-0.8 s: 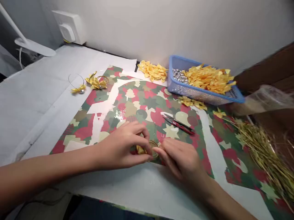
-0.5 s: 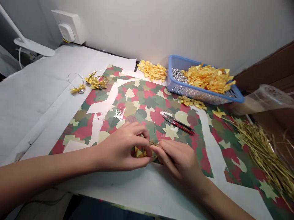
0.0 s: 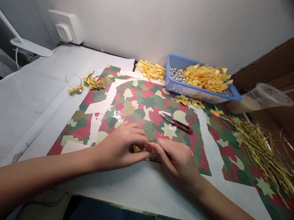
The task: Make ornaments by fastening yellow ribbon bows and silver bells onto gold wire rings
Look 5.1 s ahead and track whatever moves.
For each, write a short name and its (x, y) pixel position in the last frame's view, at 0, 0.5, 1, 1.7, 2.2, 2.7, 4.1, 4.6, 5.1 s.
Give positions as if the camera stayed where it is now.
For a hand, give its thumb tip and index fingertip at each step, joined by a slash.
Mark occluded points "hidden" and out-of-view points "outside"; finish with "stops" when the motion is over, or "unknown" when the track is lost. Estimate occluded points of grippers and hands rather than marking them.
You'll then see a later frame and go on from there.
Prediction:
gold wire ring with yellow bow and silver bell: (143, 150) (146, 152) (146, 151) (144, 154) (146, 153) (144, 158) (146, 148) (148, 145) (146, 143)
left hand: (151, 151)/(145, 156) (149, 148)/(148, 155) (150, 148)/(149, 154) (144, 143)/(145, 152) (144, 144)/(140, 150) (145, 155)/(141, 157) (145, 147)/(145, 149) (152, 143)/(146, 148) (151, 139)/(145, 144)
right hand: (154, 143)/(164, 162) (158, 147)/(158, 147) (162, 148)/(154, 152) (153, 143)/(151, 150) (151, 147)/(150, 152) (150, 149)/(149, 153) (156, 148)/(147, 148) (159, 147)/(148, 145) (157, 146)/(146, 141)

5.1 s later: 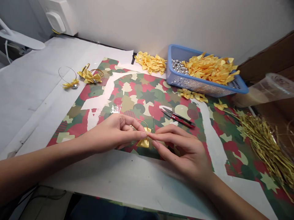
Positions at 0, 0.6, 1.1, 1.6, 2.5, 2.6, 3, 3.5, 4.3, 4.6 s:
gold wire ring with yellow bow and silver bell: (145, 139) (145, 139) (144, 139) (145, 137) (145, 140) (145, 141) (146, 143) (147, 144) stops
left hand: (150, 135)/(144, 140) (149, 137)/(145, 140) (147, 138)/(144, 140) (145, 138)/(141, 142) (143, 133)/(139, 137) (143, 133)/(139, 139) (139, 131)/(135, 142) (140, 134)/(136, 141) (143, 138)/(140, 141) (142, 137)/(144, 140)
right hand: (156, 142)/(144, 137) (153, 138)/(145, 138) (154, 136)/(150, 138) (153, 136)/(151, 140) (149, 136)/(147, 140) (149, 136)/(148, 141) (150, 137)/(147, 142) (149, 139)/(149, 143) (150, 139)/(151, 145) (151, 140)/(150, 145)

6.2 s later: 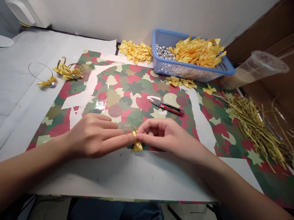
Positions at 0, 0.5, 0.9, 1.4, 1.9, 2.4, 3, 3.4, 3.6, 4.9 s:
left hand: (124, 138)/(135, 141) (132, 138)/(130, 137) (129, 139)/(132, 140) (125, 137)/(132, 140) (126, 139)/(132, 144) (126, 135)/(129, 134) (132, 134)/(130, 138) stops
right hand: (133, 140)/(138, 142) (134, 137)/(138, 140) (134, 136)/(139, 141) (134, 136)/(139, 141) (139, 137)/(139, 138) (140, 142)/(137, 137) (137, 139)/(138, 140) (136, 138)/(138, 139) stops

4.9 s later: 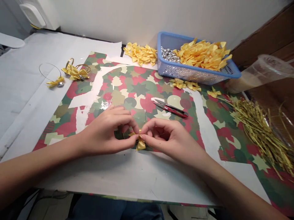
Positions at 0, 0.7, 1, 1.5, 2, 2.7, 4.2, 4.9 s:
left hand: (135, 134)/(134, 136) (134, 133)/(134, 135) (133, 131)/(134, 134) (134, 132)/(133, 136) (135, 133)/(134, 137) (132, 135)/(133, 136) (131, 127)/(132, 119) (133, 132)/(134, 128)

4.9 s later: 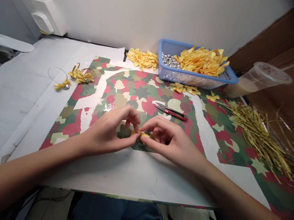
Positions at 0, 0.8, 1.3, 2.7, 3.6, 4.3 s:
gold wire ring with yellow bow and silver bell: (141, 136) (137, 142) (137, 141) (137, 144) (137, 142) (136, 140)
left hand: (136, 133)/(137, 129) (138, 135)/(138, 129) (139, 137)/(138, 130) (136, 131)/(134, 137) (137, 131)/(130, 137) (133, 126)/(128, 130)
right hand: (142, 138)/(142, 135) (143, 138)/(144, 142) stops

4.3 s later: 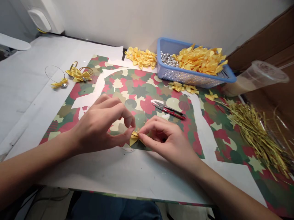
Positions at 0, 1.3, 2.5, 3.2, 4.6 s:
left hand: (130, 125)/(125, 129) (129, 125)/(130, 125) (131, 131)/(130, 130) (134, 134)/(134, 129) (133, 131)/(134, 136)
right hand: (141, 135)/(140, 139) (142, 136)/(140, 139) (141, 136)/(141, 140) (142, 136)/(142, 140) (139, 136)/(139, 131)

